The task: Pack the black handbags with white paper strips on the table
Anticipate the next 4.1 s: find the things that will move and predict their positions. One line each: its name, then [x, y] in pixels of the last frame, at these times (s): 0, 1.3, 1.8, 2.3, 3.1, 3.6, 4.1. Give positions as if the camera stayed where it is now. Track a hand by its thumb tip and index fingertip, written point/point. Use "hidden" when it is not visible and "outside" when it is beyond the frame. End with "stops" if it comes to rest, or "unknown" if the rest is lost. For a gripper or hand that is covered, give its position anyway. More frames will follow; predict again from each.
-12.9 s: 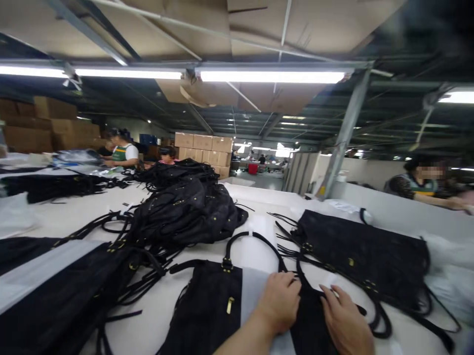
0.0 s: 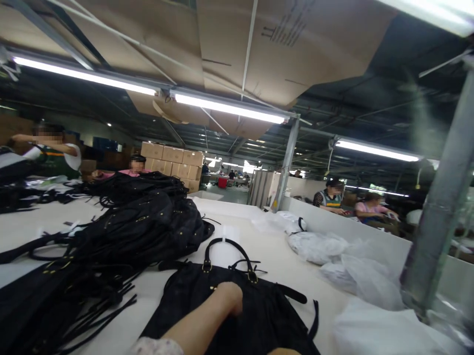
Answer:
black handbag: [233, 316] [234, 301] [228, 301] [228, 302] [225, 303] [224, 298] [225, 306]
white paper strip: [226, 247] [226, 247] [226, 247] [226, 247] [232, 253] [229, 250] [222, 296]
left hand: [251, 305]/[247, 299] [233, 255]/[232, 247] [246, 251]/[246, 242] [224, 262]/[224, 258] [224, 258]/[222, 248] [220, 255]/[220, 242] [213, 308]/[226, 285]

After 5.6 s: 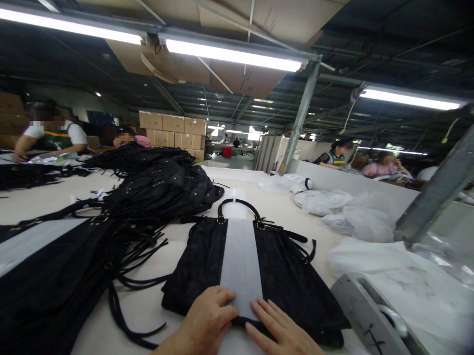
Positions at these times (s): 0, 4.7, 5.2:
white paper strip: [241, 266] [253, 259] [258, 260]
left hand: [229, 319]/[237, 320] [224, 307]/[229, 290] [226, 306]/[244, 270]

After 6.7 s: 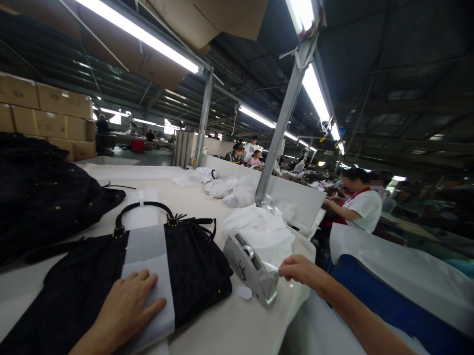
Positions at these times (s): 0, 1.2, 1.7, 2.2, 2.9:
piece of clear tape: [274, 272] [159, 264] [162, 255] [164, 259] [166, 262]
left hand: [159, 296]/[155, 287] [164, 293]/[165, 284] stops
right hand: [278, 274]/[281, 281] [157, 263]/[148, 255] [156, 245]/[152, 243] [165, 253]/[170, 254] [167, 244]/[169, 239]

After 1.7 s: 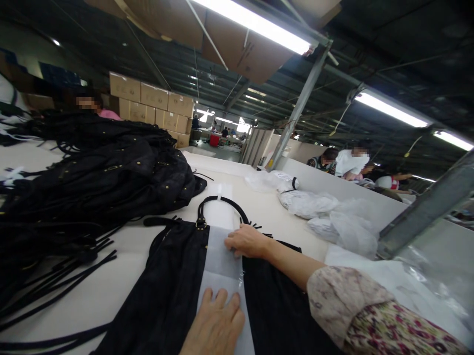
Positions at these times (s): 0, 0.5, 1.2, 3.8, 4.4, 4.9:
white paper strip: [222, 276] [223, 276] [223, 277] [223, 287] [223, 260] [223, 260]
piece of clear tape: [240, 271] [241, 279] [242, 282] hidden hidden hidden
piece of clear tape: hidden hidden hidden outside [212, 262] [212, 263]
left hand: [234, 329]/[241, 318] [241, 330]/[243, 317] [240, 331]/[242, 319] outside/[240, 312] [241, 325]/[241, 310] [243, 326]/[242, 314]
right hand: [235, 255]/[231, 250] [243, 272]/[249, 277] [245, 259]/[248, 254] outside [213, 263]/[213, 267] [214, 263]/[213, 267]

